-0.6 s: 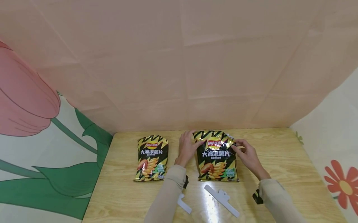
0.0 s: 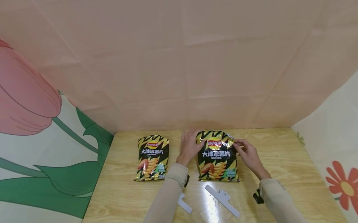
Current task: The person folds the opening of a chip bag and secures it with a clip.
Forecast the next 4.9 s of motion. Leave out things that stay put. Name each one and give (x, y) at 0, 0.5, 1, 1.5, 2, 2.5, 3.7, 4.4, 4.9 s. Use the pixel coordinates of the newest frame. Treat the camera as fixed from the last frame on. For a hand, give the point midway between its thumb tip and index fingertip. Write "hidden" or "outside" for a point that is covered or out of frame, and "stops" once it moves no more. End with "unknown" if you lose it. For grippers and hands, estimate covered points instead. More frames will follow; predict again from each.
black and yellow chip bag: (216, 156) (215, 157) (214, 157) (212, 158) (212, 159) (212, 160) stops
left hand: (211, 135) (213, 135) (218, 135) (221, 136) (221, 137) (220, 138) (217, 139) (220, 140) (220, 142)
right hand: (241, 143) (237, 144) (235, 146) (233, 145) (232, 146) (232, 148) (235, 148) (234, 149) (232, 148)

